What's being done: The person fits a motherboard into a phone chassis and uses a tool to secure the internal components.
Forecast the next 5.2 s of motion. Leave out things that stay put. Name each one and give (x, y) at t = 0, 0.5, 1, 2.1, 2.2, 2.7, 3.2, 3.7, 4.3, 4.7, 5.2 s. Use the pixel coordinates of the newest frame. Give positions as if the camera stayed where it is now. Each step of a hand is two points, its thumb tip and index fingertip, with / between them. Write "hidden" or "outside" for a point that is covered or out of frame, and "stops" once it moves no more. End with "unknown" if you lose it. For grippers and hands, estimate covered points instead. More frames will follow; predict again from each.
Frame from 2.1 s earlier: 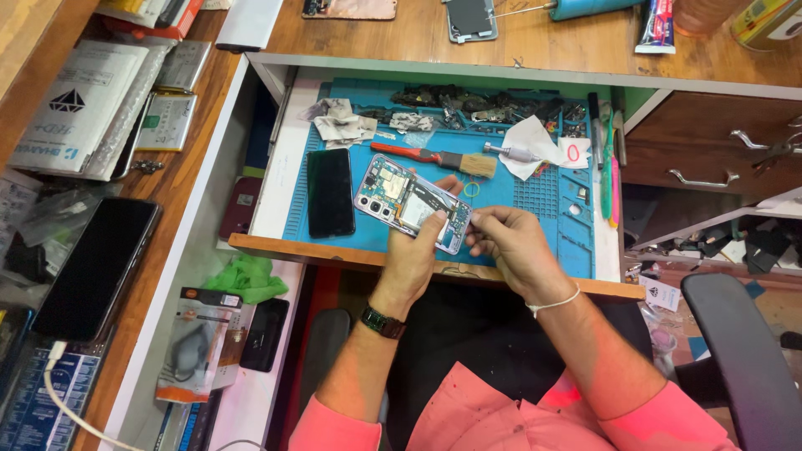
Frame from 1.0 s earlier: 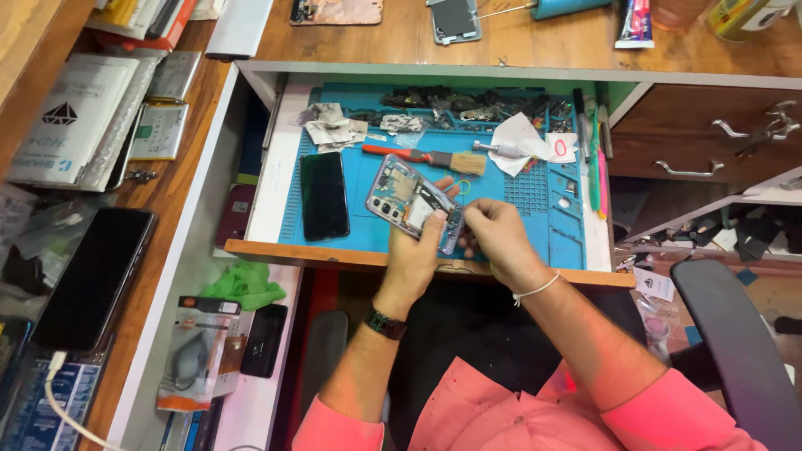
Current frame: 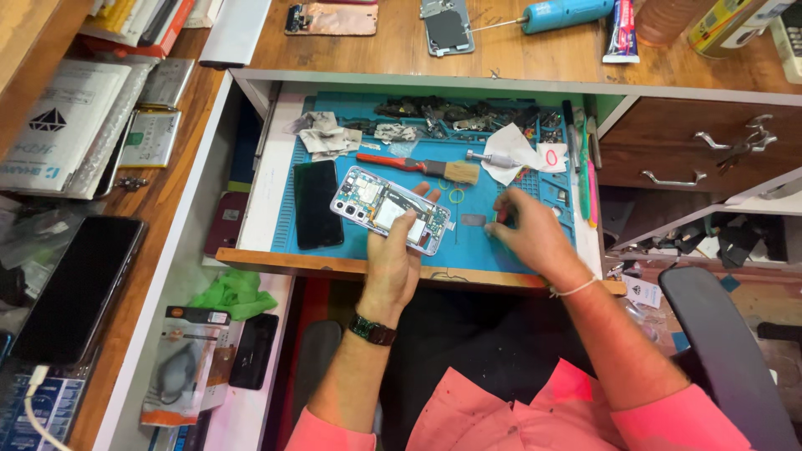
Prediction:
opened phone chassis with exposed circuit boards: (391, 210) (394, 210) (393, 209) (417, 217) (417, 216) (414, 217) (419, 220) (419, 220) (417, 220) stops
small silver SIM tray: (451, 225) (454, 228) (453, 229) (475, 237) (476, 236) (476, 235) (483, 239) (471, 246) (463, 243) (464, 242) (462, 249)
small green pin tool: (503, 215) (543, 204) (550, 225) hidden hidden hidden hidden hidden hidden hidden hidden
left hand: (411, 213)/(408, 185) (412, 213)/(413, 185) (412, 212)/(411, 183) (430, 215)/(437, 187) (431, 216)/(436, 189) (426, 214)/(437, 189) (390, 202)/(430, 196) (388, 201)/(430, 197) (387, 201)/(427, 193) (386, 203)/(425, 192) (380, 207)/(420, 182)
right hand: (488, 235)/(498, 211) (545, 197)/(551, 186) (558, 225)/(553, 216) (498, 224)/(490, 228) (492, 228)/(481, 230) (485, 236)/(477, 229) (495, 238)/(487, 233) (483, 250)/(479, 241) (475, 251)/(473, 243) (475, 250)/(472, 243) (470, 255)/(468, 248)

